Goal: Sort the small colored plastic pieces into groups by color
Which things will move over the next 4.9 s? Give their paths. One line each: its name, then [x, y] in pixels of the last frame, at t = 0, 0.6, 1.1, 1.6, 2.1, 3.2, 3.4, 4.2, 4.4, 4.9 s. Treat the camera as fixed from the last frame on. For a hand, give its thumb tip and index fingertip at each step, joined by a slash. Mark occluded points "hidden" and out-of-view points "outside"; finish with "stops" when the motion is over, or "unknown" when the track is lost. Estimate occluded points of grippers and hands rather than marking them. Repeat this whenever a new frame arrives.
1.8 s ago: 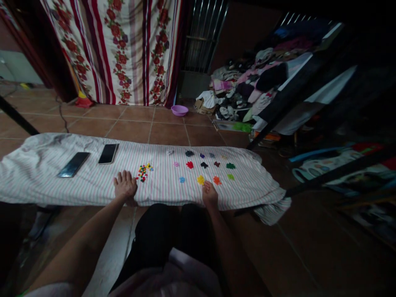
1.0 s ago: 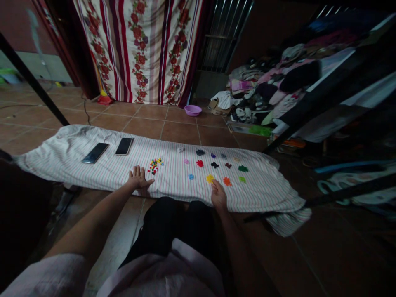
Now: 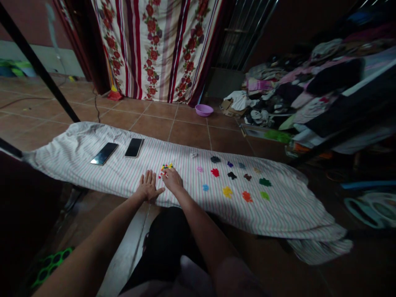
small yellow plastic piece: hidden [164, 168] [168, 169] [176, 175] [184, 179] [232, 194] [232, 194] [229, 193] [229, 193] hidden
right hand: [164, 175]/[163, 173] [163, 174]/[162, 173] [169, 171]/[167, 171] [178, 179]/[174, 176] [185, 182]/[182, 180] [234, 200]/[229, 194] [235, 200]/[230, 194] [229, 199]/[229, 193] [230, 199]/[228, 192] [228, 193]/[227, 188]

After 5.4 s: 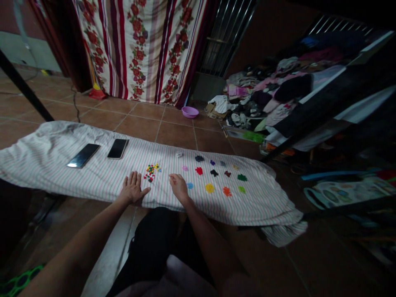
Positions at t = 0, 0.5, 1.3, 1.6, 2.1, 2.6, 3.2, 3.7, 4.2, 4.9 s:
small red plastic piece: hidden hidden hidden [151, 175] [155, 176] [174, 172] [199, 171] stops
right hand: [172, 180]/[169, 177] [159, 174]/[157, 170] [155, 179]/[150, 177] [153, 179]/[148, 177] [157, 179]/[153, 176] [174, 173]/[172, 173] [201, 173]/[198, 170] [205, 174]/[202, 172] stops

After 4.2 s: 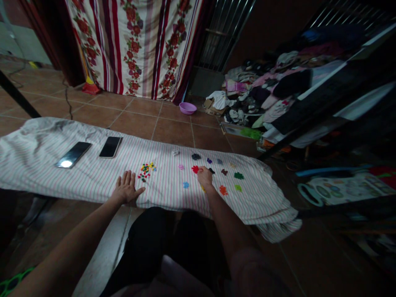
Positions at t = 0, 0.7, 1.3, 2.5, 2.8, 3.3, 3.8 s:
right hand: [201, 171]/[197, 169] [200, 173]/[196, 171] [198, 175]/[194, 172] [151, 170]/[148, 169] [147, 168]/[145, 169] [146, 168]/[143, 169] [146, 167]/[142, 167]

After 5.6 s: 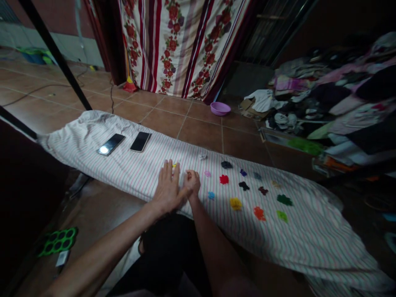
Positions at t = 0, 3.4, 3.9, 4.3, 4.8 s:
left hand: [188, 188]/[182, 167] [174, 180]/[165, 166] stops

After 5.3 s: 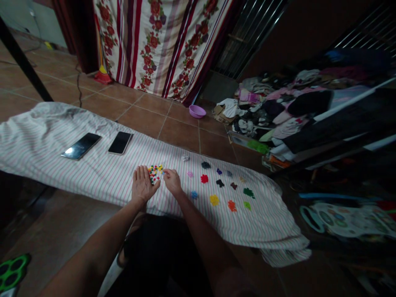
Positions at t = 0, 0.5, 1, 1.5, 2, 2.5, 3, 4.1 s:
small dark green plastic piece: hidden hidden hidden hidden [159, 167] [159, 166] [167, 167] [204, 180]
right hand: [165, 175]/[162, 171] [162, 170]/[162, 168] [163, 169]/[162, 170] [162, 171]/[160, 168] [160, 170]/[160, 168] [162, 167]/[161, 166] [168, 170]/[167, 167] [205, 181]/[202, 180]

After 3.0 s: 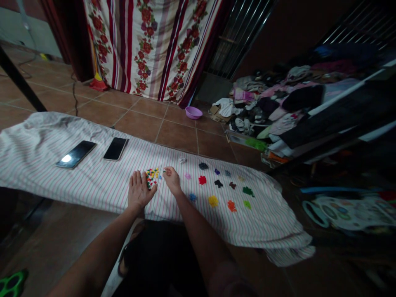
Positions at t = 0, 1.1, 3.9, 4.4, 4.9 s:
small dark green plastic piece: [164, 171] [202, 182] [252, 195] hidden hidden
right hand: [165, 174]/[164, 170] [203, 183]/[200, 182] [254, 198]/[252, 197] unknown

